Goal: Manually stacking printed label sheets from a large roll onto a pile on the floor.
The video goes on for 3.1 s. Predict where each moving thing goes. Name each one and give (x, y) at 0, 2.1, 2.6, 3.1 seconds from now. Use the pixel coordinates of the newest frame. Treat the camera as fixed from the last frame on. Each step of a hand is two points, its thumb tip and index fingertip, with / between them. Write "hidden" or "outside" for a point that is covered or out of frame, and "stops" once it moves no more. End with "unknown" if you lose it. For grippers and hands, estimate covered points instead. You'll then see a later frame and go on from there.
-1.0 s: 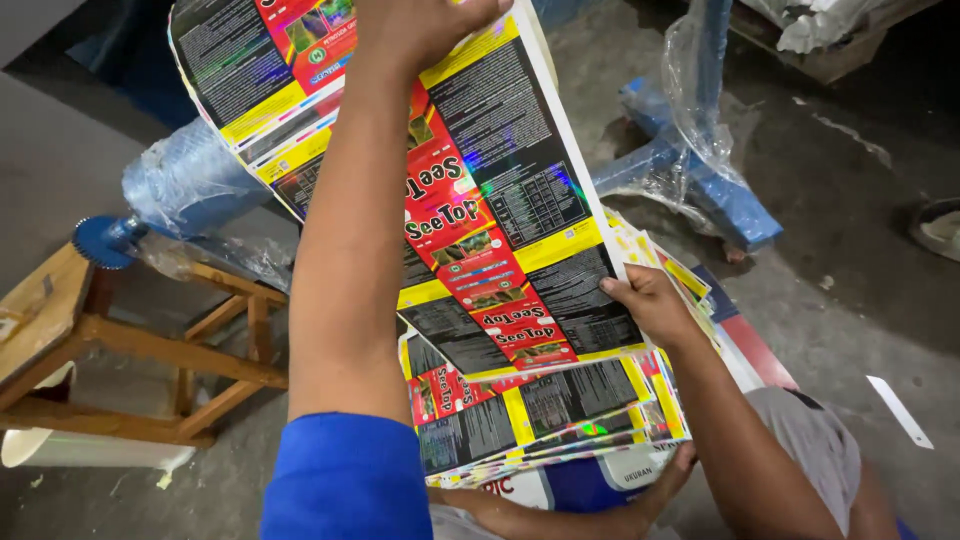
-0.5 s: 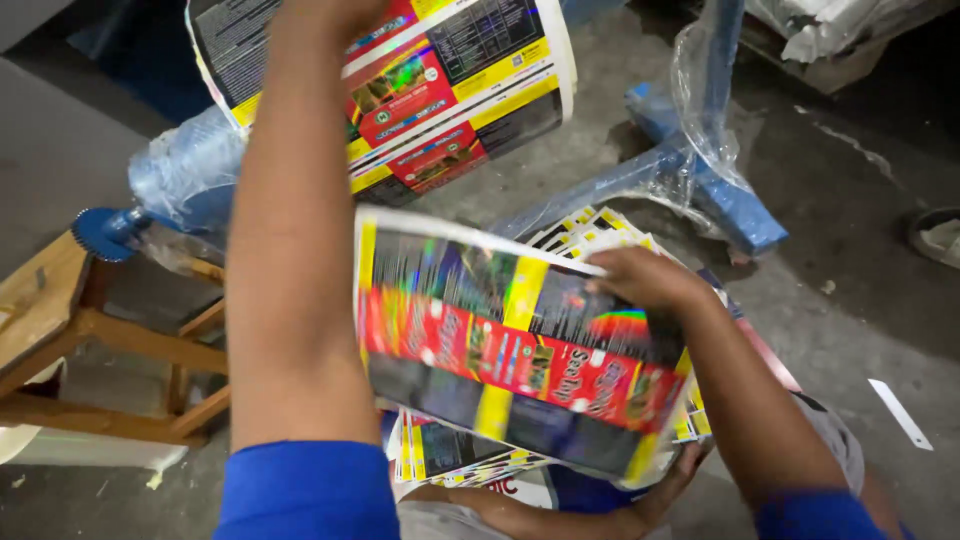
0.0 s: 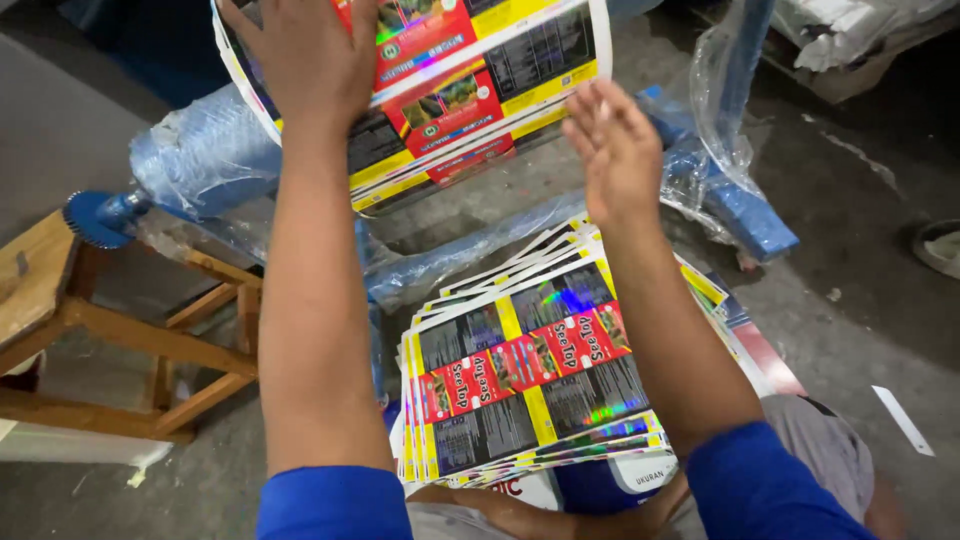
SeeTop label sheet: hidden (497, 209) (465, 272) (557, 371)
right hand: (605, 108)/(600, 84) (629, 259)/(615, 255) (582, 323)/(580, 312) (546, 284)/(537, 273)

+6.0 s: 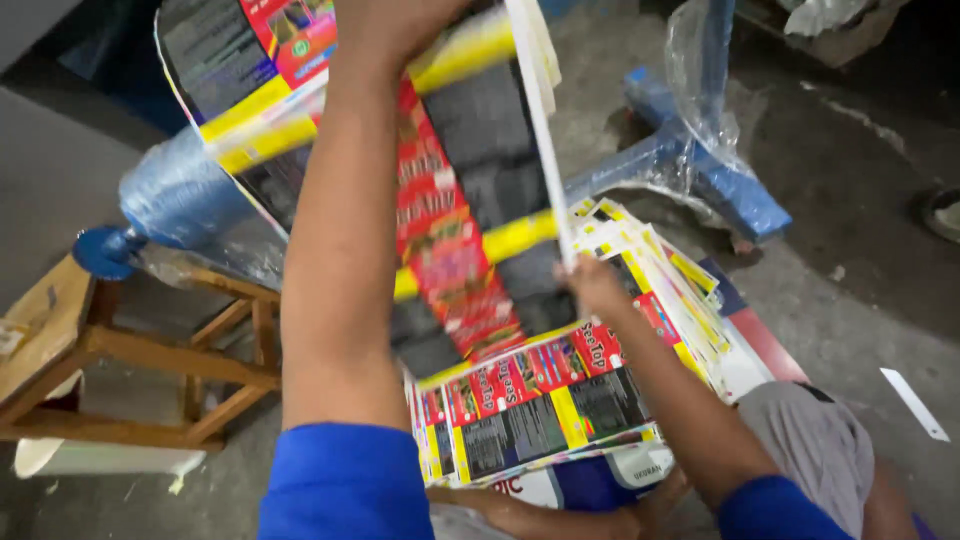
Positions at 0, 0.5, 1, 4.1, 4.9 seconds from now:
large roll of printed labels: hidden hidden (373, 130) (373, 116) (298, 74)
SeeTop label sheet: (435, 225) (528, 374) (515, 385) hidden hidden
right hand: (559, 278)/(560, 281) (550, 292)/(544, 279) (555, 45)/(535, 37) (543, 96)/(537, 66) (607, 267)/(602, 260)

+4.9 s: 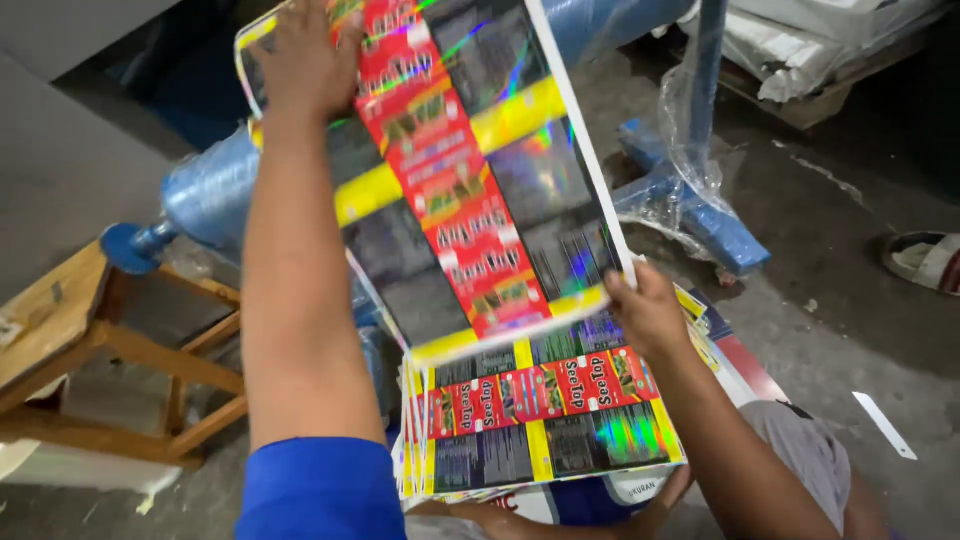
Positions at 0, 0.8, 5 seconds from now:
large roll of printed labels: (353, 67) (394, 38) hidden
SeeTop label sheet: (442, 172) (490, 280) hidden
left hand: (361, 26)/outside (385, 10)/outside unknown
right hand: (611, 272)/(607, 266) (692, 283)/(665, 274) (565, 253)/(559, 248)

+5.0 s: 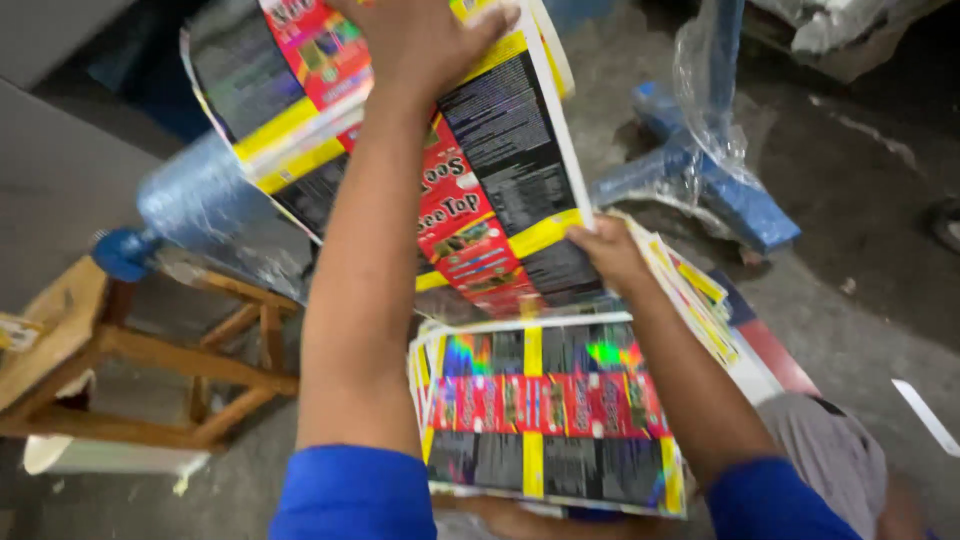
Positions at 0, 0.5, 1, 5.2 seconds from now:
large roll of printed labels: hidden hidden (401, 117) (386, 81)
SeeTop label sheet: (458, 218) (544, 369) (506, 402) hidden
right hand: (563, 242)/(557, 235) (535, 297)/(532, 280) (566, 66)/(554, 38) (569, 290)/(562, 282)

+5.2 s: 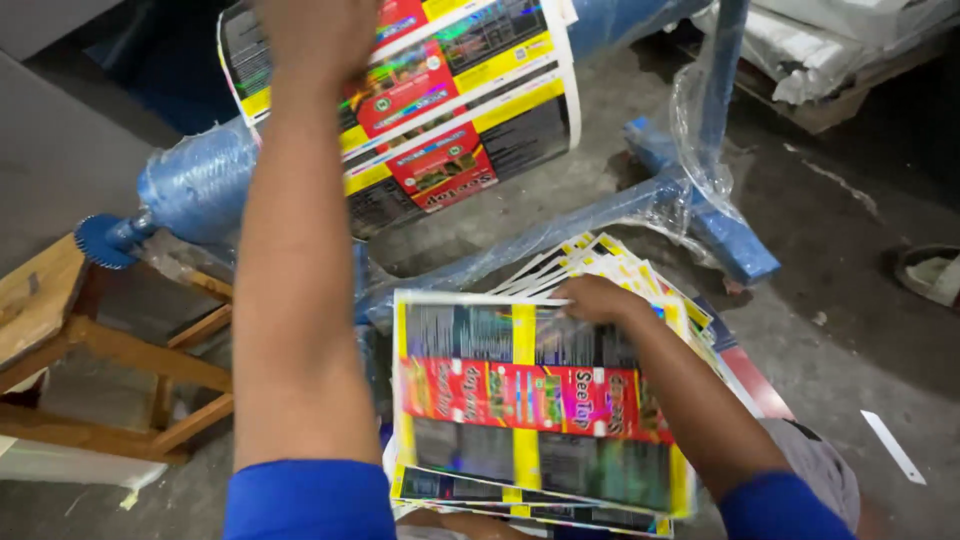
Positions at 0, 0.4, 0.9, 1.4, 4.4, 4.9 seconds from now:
large roll of printed labels: (408, 98) (417, 112) (435, 102) (437, 120) hidden hidden
SeeTop label sheet: hidden hidden hidden hidden (469, 215) (518, 385)
left hand: outside/(357, 4) (354, 43)/(295, 7) (440, 167)/(360, 128) (442, 183)/(367, 147) unknown
right hand: (564, 315)/(557, 307) (579, 143)/(576, 118) (586, 132)/(576, 140) (580, 109)/(572, 122) (573, 259)/(568, 261) (557, 313)/(553, 300)

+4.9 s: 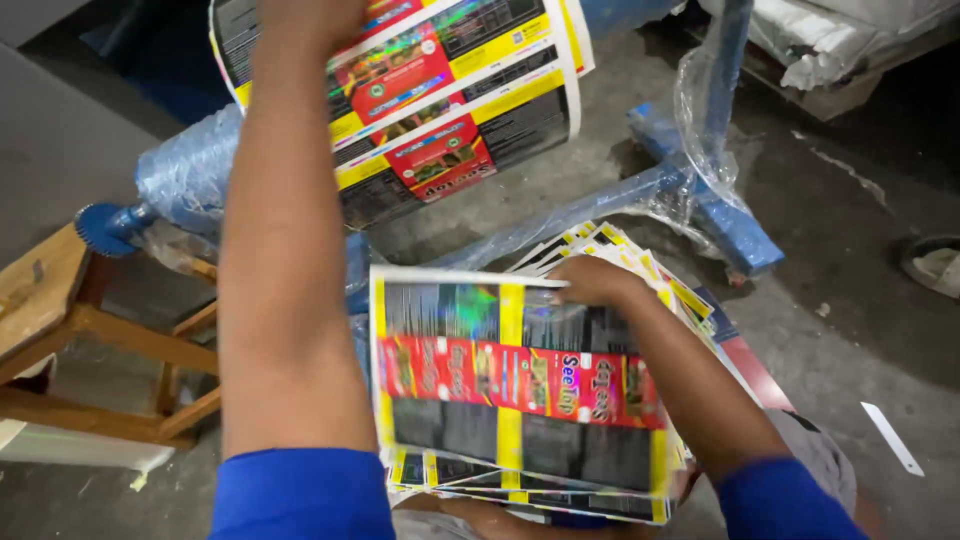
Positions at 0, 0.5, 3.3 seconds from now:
right hand: (558, 308)/(555, 295) (610, 94)/(609, 64) (652, 289)/(632, 282)

